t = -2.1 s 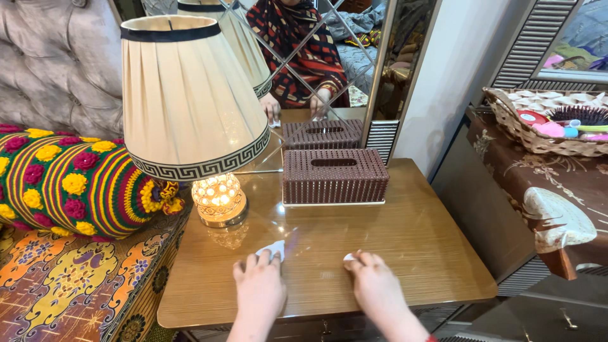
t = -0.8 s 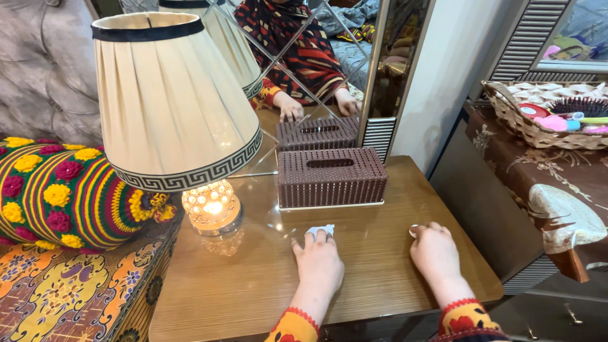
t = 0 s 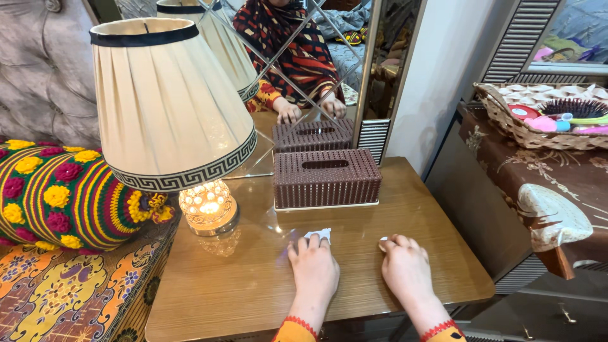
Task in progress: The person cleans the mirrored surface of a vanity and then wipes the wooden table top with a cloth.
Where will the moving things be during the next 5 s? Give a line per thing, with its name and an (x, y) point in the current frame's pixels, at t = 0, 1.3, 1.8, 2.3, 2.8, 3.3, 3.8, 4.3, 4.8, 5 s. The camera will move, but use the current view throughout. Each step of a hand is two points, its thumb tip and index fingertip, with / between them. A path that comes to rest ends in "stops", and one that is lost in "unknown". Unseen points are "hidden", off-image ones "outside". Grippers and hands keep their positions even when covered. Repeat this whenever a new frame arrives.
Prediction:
crumpled white tissue: (318, 237) (312, 233) (330, 240) (330, 245) (316, 239) (293, 237) (328, 240) (350, 245) stops
small white tissue wad: (384, 241) hidden (375, 233) (364, 241) (362, 252) (390, 246) (394, 248) (390, 258) (435, 256) (438, 256)
left hand: (327, 254)/(323, 241) (334, 252)/(316, 237) (337, 259)/(333, 245) (329, 265)/(330, 254) (318, 258)/(316, 249) (302, 253)/(294, 250) (331, 262)/(329, 249) (351, 267)/(350, 253) stops
right hand: (390, 253)/(383, 242) (382, 238)/(381, 236) (377, 240)/(375, 235) (363, 249)/(363, 244) (360, 252)/(364, 248) (385, 248)/(391, 245) (395, 249)/(398, 244) (392, 260)/(395, 257) (435, 256)/(437, 252) (437, 257)/(441, 254)

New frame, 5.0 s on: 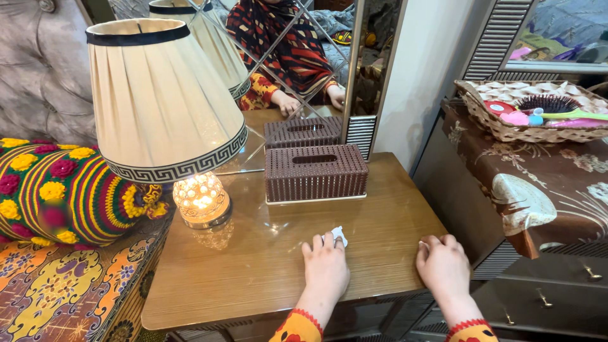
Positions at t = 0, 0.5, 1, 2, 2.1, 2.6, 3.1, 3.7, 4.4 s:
crumpled white tissue: (337, 236) (312, 233) (280, 234) (262, 236) (258, 237) (269, 239) (226, 240) (247, 239) (242, 242)
small white tissue wad: (422, 244) (379, 247) (356, 240) (324, 241) (339, 237) (318, 247) (334, 239) (305, 242) (294, 252)
left hand: (338, 259)/(336, 240) (316, 255)/(312, 241) (288, 254)/(281, 242) (272, 249)/(265, 247) (267, 249)/(258, 248) (282, 249)/(272, 248) (237, 255)/(230, 249) (245, 261)/(246, 244) (251, 261)/(242, 249)
right hand: (421, 245)/(425, 242) (382, 249)/(384, 245) (356, 240)/(362, 239) (324, 242)/(327, 239) (340, 236)/(343, 235) (318, 246)/(321, 245) (333, 239)/(337, 238) (308, 244)/(305, 240) (298, 256)/(294, 255)

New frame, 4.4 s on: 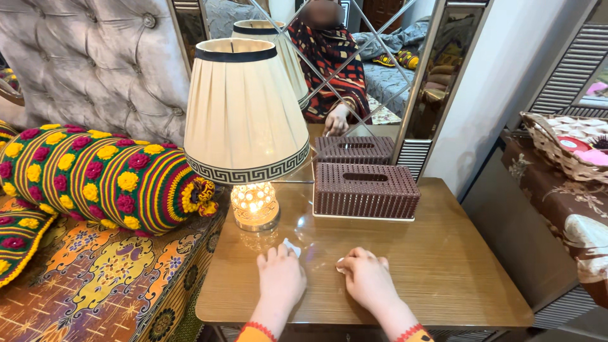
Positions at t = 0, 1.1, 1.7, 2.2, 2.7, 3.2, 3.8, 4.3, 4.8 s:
crumpled white tissue: (291, 248) (273, 248) (271, 245) (295, 242) (257, 251) (275, 263) (255, 265) (255, 270) (244, 268)
small white tissue wad: (341, 265) (363, 262) (369, 263) (345, 269) (383, 262) (335, 268) (358, 266) (330, 276) (355, 275)
left hand: (298, 267)/(289, 255) (282, 266)/(274, 256) (278, 265)/(271, 250) (295, 262)/(297, 244) (262, 273)/(256, 256) (274, 289)/(275, 263) (265, 289)/(254, 268) (264, 297)/(254, 271) (255, 294)/(244, 272)
right hand: (345, 269)/(340, 268) (365, 263)/(364, 261) (373, 265)/(370, 264) (353, 280)/(346, 275) (388, 272)/(382, 265) (344, 280)/(335, 273) (363, 281)/(357, 271) (339, 288)/(331, 281) (356, 286)/(353, 280)

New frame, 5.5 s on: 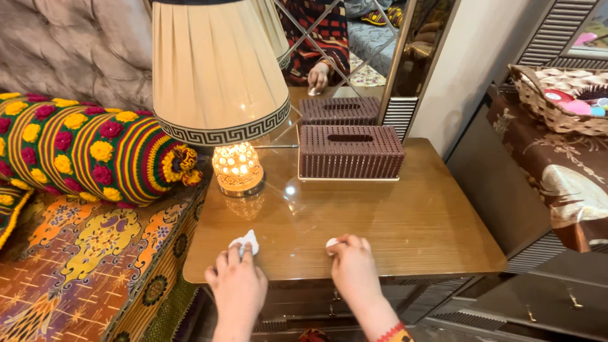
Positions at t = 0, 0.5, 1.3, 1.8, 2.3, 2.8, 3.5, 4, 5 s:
crumpled white tissue: (246, 242) (241, 245) (237, 249) (261, 239) (210, 244) (271, 225) (224, 219) (227, 231) (219, 229)
small white tissue wad: (333, 245) (336, 251) (329, 241) (298, 250) (346, 231) (329, 240) (324, 222) (284, 232) (295, 216)
left hand: (254, 270)/(247, 247) (258, 264)/(243, 248) (253, 269)/(238, 253) (271, 259)/(262, 241) (237, 257)/(212, 249) (289, 244)/(272, 228) (246, 232)/(225, 222) (243, 247)/(229, 236) (240, 241)/(222, 230)
right hand: (339, 257)/(333, 252) (340, 253)/(341, 249) (327, 248)/(326, 241) (304, 266)/(296, 261) (346, 239)/(345, 235) (328, 248)/(328, 246) (327, 232)/(322, 228) (294, 237)/(291, 240) (302, 239)/(294, 222)

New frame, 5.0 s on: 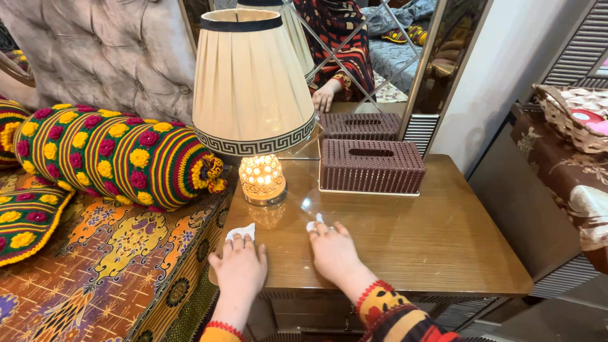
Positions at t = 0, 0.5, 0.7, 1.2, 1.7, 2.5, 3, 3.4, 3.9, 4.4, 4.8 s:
crumpled white tissue: (241, 234) (241, 239) (245, 241) (250, 240) (249, 240) (309, 237) (315, 224) (320, 222) (321, 220) (319, 220) (297, 216)
small white tissue wad: (314, 224) (295, 248) (323, 227) (310, 254) (296, 244) (342, 249) (429, 234) (369, 238) (424, 229) (386, 230) (420, 225)
left hand: (261, 247)/(244, 235) (259, 254)/(242, 241) (265, 257)/(246, 244) (270, 252)/(253, 242) (269, 255)/(251, 243) (325, 259)/(308, 236) (337, 243)/(317, 225) (342, 239)/(322, 221) (341, 241)/(322, 220) (338, 238)/(321, 220) (320, 232)/(299, 216)
right hand: (321, 247)/(313, 231) (310, 268)/(298, 256) (333, 248)/(322, 232) (327, 271)/(312, 263) (309, 272)/(295, 250) (360, 271)/(342, 255) (432, 255)/(428, 241) (377, 267)/(367, 244) (428, 253)/(419, 233) (397, 254)/(385, 237) (426, 249)/(418, 231)

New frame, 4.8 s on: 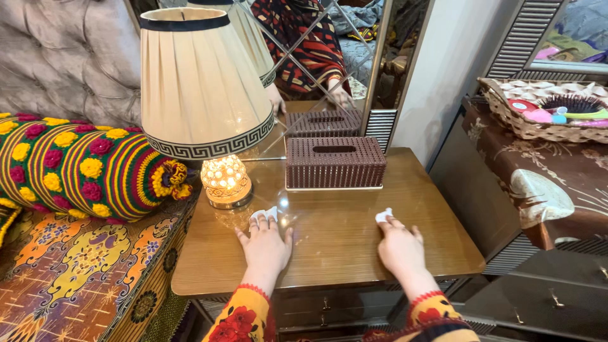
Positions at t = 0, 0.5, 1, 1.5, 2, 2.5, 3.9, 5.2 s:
crumpled white tissue: (265, 216) (250, 232) (226, 236) (232, 241) (221, 237) (222, 245) (230, 234) (303, 231)
small white tissue wad: (384, 217) (344, 230) (309, 229) (296, 227) (273, 243) (269, 238) (313, 233) (373, 240)
left hand: (289, 231)/(268, 216) (270, 247)/(251, 233) (249, 249)/(228, 236) (257, 258)/(234, 242) (243, 252)/(223, 238) (244, 260)/(223, 245) (254, 249)/(233, 233) (323, 252)/(305, 231)
right hand: (390, 239)/(383, 222) (350, 252)/(340, 235) (314, 257)/(307, 237) (296, 253)/(294, 233) (279, 267)/(272, 249) (274, 262)/(267, 248) (319, 245)/(316, 240) (386, 254)/(373, 248)

